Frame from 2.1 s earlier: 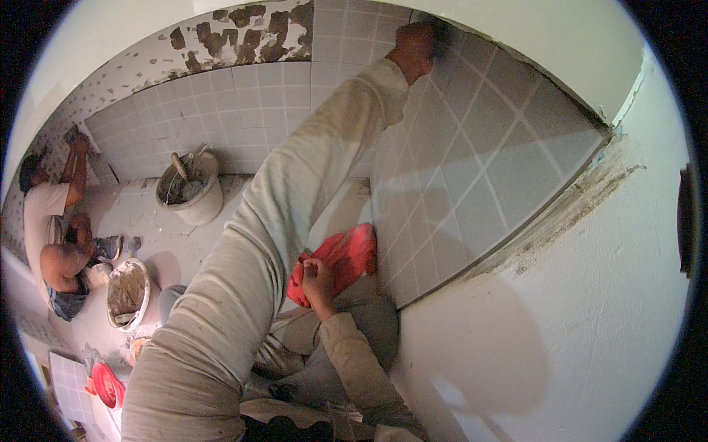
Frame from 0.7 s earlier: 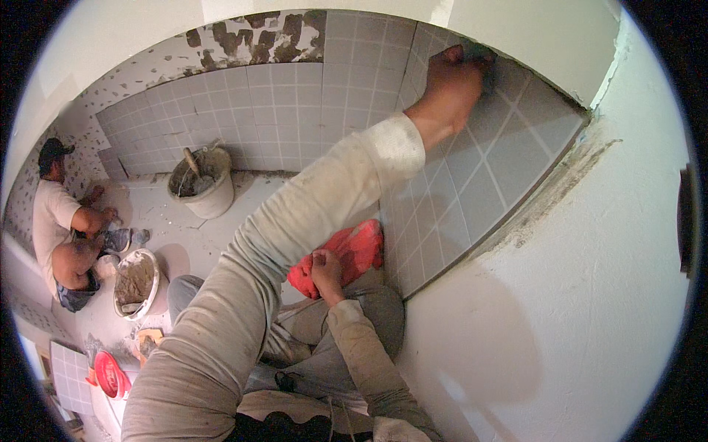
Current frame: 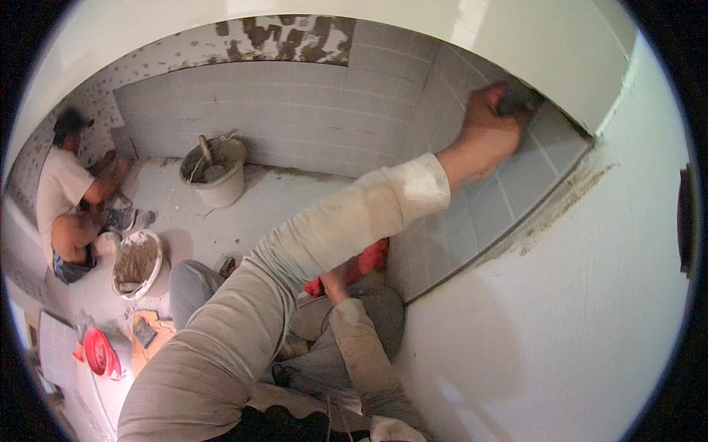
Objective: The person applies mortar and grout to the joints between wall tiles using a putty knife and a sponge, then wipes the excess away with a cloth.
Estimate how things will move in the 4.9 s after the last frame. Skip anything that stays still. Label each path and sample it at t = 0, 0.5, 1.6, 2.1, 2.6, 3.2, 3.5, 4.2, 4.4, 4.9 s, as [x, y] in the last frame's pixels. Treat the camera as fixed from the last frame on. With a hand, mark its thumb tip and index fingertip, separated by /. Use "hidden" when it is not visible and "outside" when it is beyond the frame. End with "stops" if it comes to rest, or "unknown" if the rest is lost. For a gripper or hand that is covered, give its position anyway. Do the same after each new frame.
green sponge: [515, 99] [262, 226] [505, 92] [480, 90] [509, 111] [339, 200] [193, 263] [105, 337] hidden hidden
left hand: [527, 109]/[525, 97] [263, 210]/[270, 201] [511, 95]/[499, 87] [497, 96]/[486, 84] [520, 110]/[505, 93] [349, 200]/[349, 188] [195, 264]/[187, 255] [106, 344]/[99, 342] [89, 345]/[78, 342] [185, 327]/[176, 313]
right hand: [318, 247]/[320, 245] [332, 257]/[328, 255] [316, 243]/[313, 238] [315, 243]/[313, 238] [316, 245]/[315, 239] [324, 248]/[326, 239] [348, 262]/[339, 256] [362, 258]/[356, 252] [350, 271]/[348, 264] [331, 278]/[345, 264]

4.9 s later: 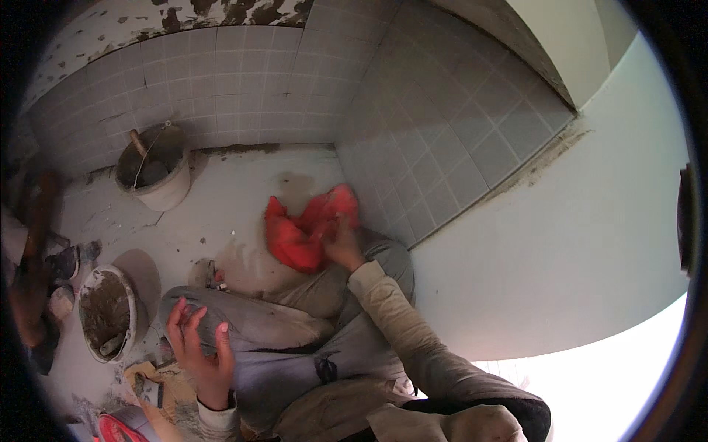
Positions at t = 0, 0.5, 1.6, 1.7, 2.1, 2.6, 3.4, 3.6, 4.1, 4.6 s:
metal putty knife: [148, 389] [148, 389] [148, 389] [148, 389] [152, 391] [154, 385] [203, 362] [271, 314] [303, 240] [326, 222]
left hand: [214, 324]/[195, 311] [209, 290]/[192, 275] [159, 393]/[154, 406] [163, 389]/[155, 404] [165, 389]/[153, 399] [168, 387]/[166, 392] [235, 360]/[215, 350] [295, 330]/[279, 317] [262, 308]/[243, 290] [266, 224]/[294, 186]
right hand: [324, 232]/[334, 216] [343, 237]/[354, 224] [355, 240]/[360, 238] [355, 238]/[361, 235] [352, 238]/[360, 235] [349, 237]/[358, 234] [272, 334]/[257, 325] [291, 304]/[274, 300] [304, 240]/[296, 224] [322, 222]/[310, 211]

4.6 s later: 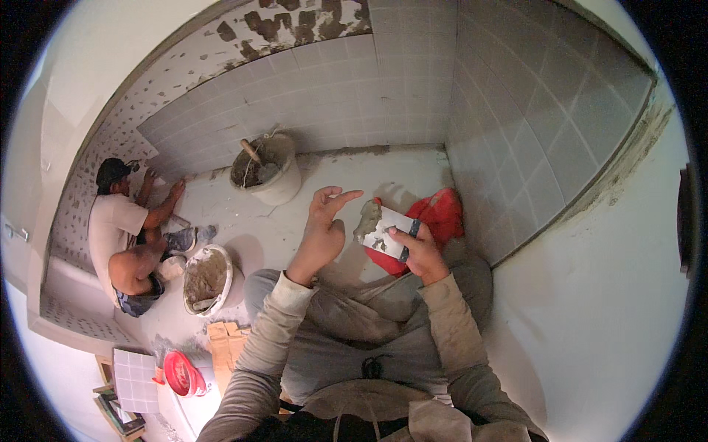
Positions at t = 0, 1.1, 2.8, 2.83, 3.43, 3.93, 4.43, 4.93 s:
left hand: [332, 227]/[358, 195] [363, 236]/[376, 212] [496, 7]/outside [496, 6]/outside [492, 5]/outside [477, 16]/[486, 11] [484, 11]/[481, 1] outside

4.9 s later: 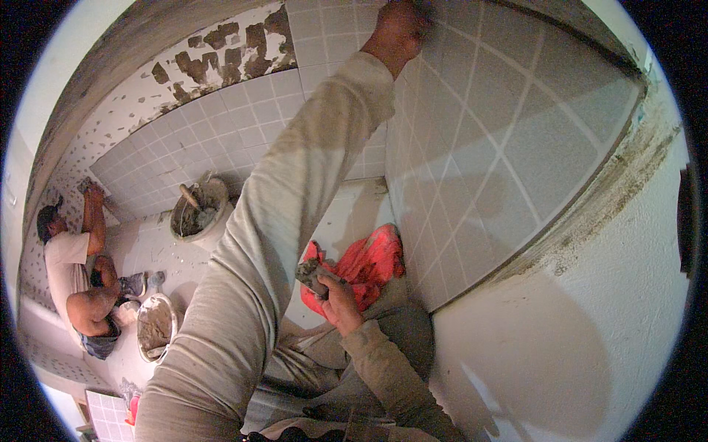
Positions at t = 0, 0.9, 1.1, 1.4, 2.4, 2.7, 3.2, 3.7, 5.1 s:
metal putty knife: [316, 277] [334, 266] [331, 274] [331, 278] [336, 277] [335, 278] [332, 279] stops
left hand: outside [286, 294]/[290, 260] [284, 292]/[295, 258] [281, 299]/[298, 267] [297, 298]/[308, 277] [288, 284]/[297, 250] [401, 22]/[399, 2] outside [430, 7]/[435, 1]
right hand: [321, 276]/[319, 271] [334, 269]/[334, 261] [333, 275]/[332, 269] [333, 275]/[333, 268] [339, 273]/[340, 269] [336, 272]/[337, 267] [329, 274]/[333, 267] [327, 273]/[326, 264] [325, 276]/[326, 263]

